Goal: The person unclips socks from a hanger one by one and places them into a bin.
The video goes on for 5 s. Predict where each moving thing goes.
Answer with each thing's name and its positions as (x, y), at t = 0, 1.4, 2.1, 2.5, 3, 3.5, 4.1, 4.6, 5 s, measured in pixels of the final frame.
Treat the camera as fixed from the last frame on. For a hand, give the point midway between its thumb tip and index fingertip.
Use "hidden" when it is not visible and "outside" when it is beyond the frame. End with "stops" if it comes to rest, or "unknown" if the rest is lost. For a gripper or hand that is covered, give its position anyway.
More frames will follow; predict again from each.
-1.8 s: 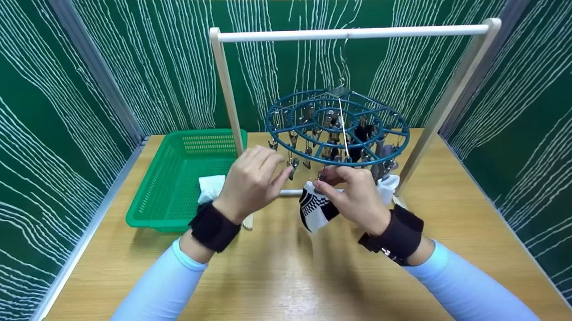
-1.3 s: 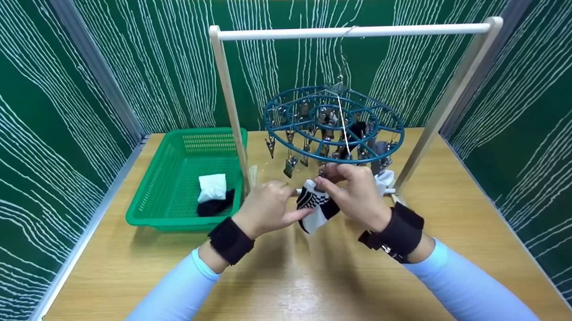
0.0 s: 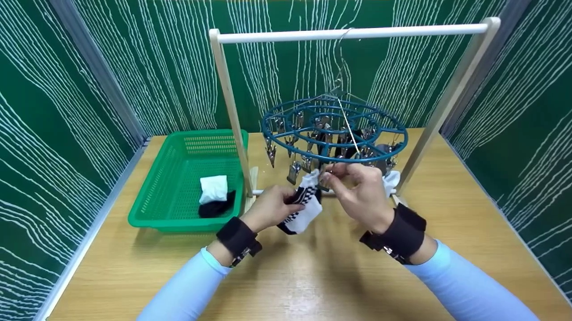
black and white patterned sock: (302, 206) (220, 165) (203, 166) (207, 177) (221, 192) (214, 202) (196, 212) stops
left hand: (314, 206) (228, 162) (208, 162) (207, 169) (220, 198) (234, 191) (237, 135) (275, 129) (311, 146)

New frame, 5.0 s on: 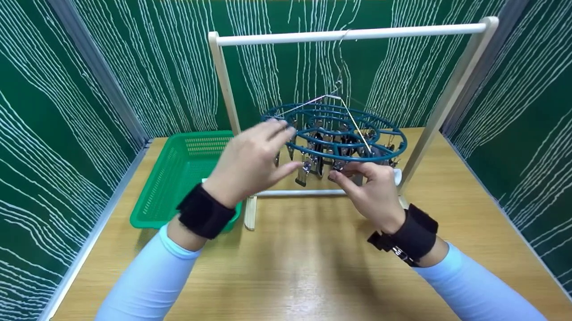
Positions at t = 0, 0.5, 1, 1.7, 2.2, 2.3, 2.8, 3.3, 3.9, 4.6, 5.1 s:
left hand: (309, 146) (325, 150) (315, 148) (302, 144) (294, 139) (293, 139) (289, 140) (295, 140) (328, 158) (315, 152) (315, 151)
right hand: (344, 171) (342, 173) (343, 175) (394, 154) (409, 142) (407, 142) (407, 143) (402, 148) (380, 156) (365, 162) (346, 181)

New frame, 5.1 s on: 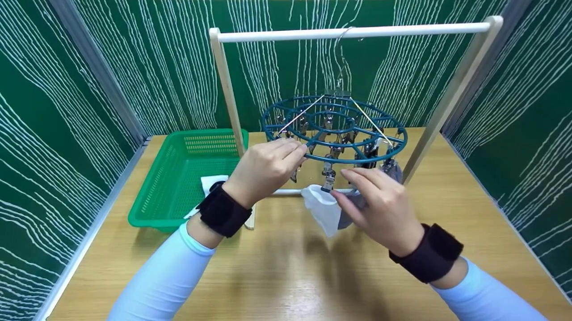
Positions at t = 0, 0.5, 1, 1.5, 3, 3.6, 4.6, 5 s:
white sock: (323, 209) (323, 209) (323, 209) (323, 209) (322, 212) (313, 208) (273, 197) (235, 176)
left hand: (316, 150) (316, 150) (314, 152) (309, 169) (331, 203) (322, 202) (280, 190) (243, 165)
right hand: (348, 180) (337, 174) (332, 176) (332, 175) (334, 176) (337, 175) (341, 174) (341, 173)

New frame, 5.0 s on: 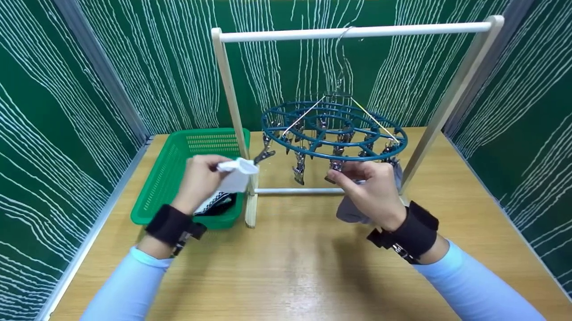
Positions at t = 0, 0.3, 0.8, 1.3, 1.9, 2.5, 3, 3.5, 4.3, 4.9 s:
white sock: (236, 175) (217, 163) (205, 156) (213, 177) (223, 186) (201, 195) stops
left hand: (244, 164) (223, 152) (209, 146) (217, 164) (226, 194) (233, 169) (227, 126) (254, 117) (324, 151) (319, 147)

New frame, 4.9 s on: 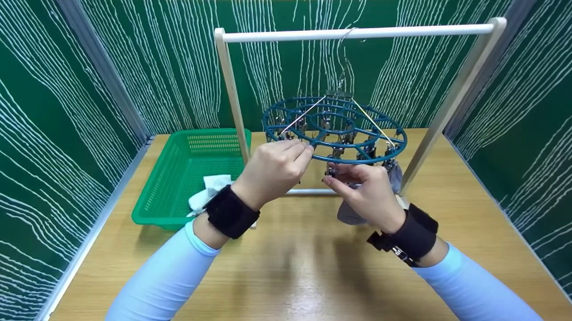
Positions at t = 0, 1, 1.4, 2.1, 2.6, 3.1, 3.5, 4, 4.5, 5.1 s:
left hand: (321, 147) (301, 142) (297, 142) (308, 148) (314, 151) (313, 151) (313, 150) (314, 151) (313, 152) (312, 185)
right hand: (337, 172) (382, 154) (387, 155) (388, 157) (382, 158) (359, 181) (340, 184) (333, 174) stops

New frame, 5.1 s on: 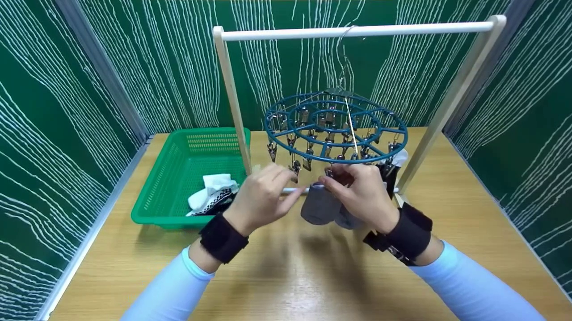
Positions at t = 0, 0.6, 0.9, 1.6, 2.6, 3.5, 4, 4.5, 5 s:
gray sock: (319, 205) (320, 204) (322, 204) (313, 203) (253, 181) (211, 165) (217, 179) (224, 188) (216, 190)
left hand: (312, 184) (324, 203) (334, 204) (320, 202) (259, 168) (215, 150) (223, 164) (227, 188) (229, 162)

